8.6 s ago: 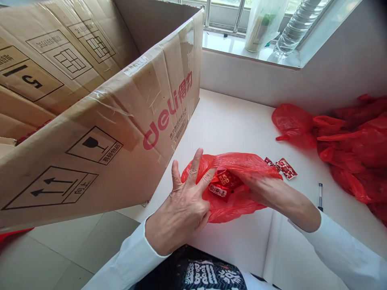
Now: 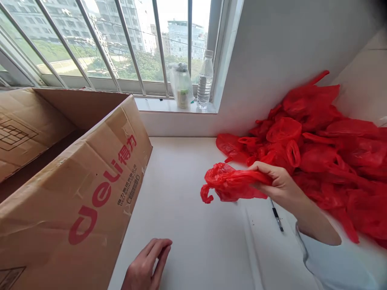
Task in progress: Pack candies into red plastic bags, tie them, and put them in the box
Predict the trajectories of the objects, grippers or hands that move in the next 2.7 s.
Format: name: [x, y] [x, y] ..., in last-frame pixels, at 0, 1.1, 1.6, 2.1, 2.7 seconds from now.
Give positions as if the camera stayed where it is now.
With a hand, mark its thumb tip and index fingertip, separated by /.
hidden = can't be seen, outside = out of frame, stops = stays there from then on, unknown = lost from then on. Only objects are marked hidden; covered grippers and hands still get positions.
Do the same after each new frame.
red plastic bag of candies: [233, 183] [184, 229] [183, 228] [178, 241] [187, 233]
left hand: [164, 249]/[168, 243] [170, 226]/[171, 233] [172, 235]/[173, 244] [158, 238]/[156, 254] [213, 283]/[204, 249]
right hand: [247, 185]/[247, 185] [214, 209]/[214, 213] [200, 222]/[204, 230] [207, 216]/[210, 221] [200, 245]/[201, 232]

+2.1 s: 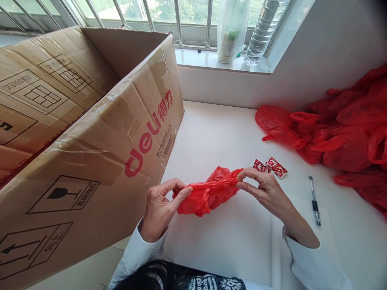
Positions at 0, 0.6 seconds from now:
red plastic bag of candies: [207, 194] [217, 191]
left hand: [190, 187]/[187, 198] [240, 235]/[235, 208]
right hand: [238, 182]/[239, 186] [229, 203]/[230, 193]

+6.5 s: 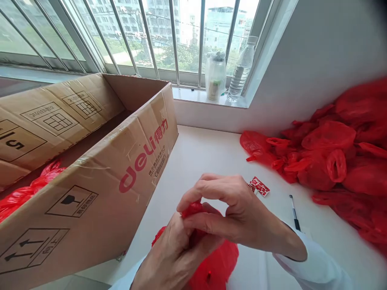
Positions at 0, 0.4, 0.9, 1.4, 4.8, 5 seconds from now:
red plastic bag of candies: [209, 258] [191, 242] [192, 241] [190, 244] hidden hidden
red plastic bag of candies: hidden hidden hidden hidden [292, 164] [230, 183]
left hand: [214, 236]/[209, 233] [193, 198]/[196, 210] [191, 248]/[194, 265] [184, 236]/[190, 239] [191, 221]/[189, 232] [180, 215]/[181, 223]
right hand: [188, 226]/[180, 216] [213, 225]/[213, 229] [196, 217]/[178, 222] [198, 255]/[204, 252] [300, 170]/[302, 159] [244, 186]/[247, 179]

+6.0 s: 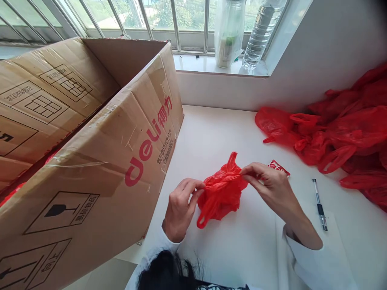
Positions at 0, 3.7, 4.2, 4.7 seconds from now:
red plastic bag of candies: [221, 193] [223, 224] [234, 216] [234, 216]
left hand: [200, 188]/[204, 192] [200, 223]/[197, 219] [198, 211]/[203, 214] [209, 212]/[204, 212]

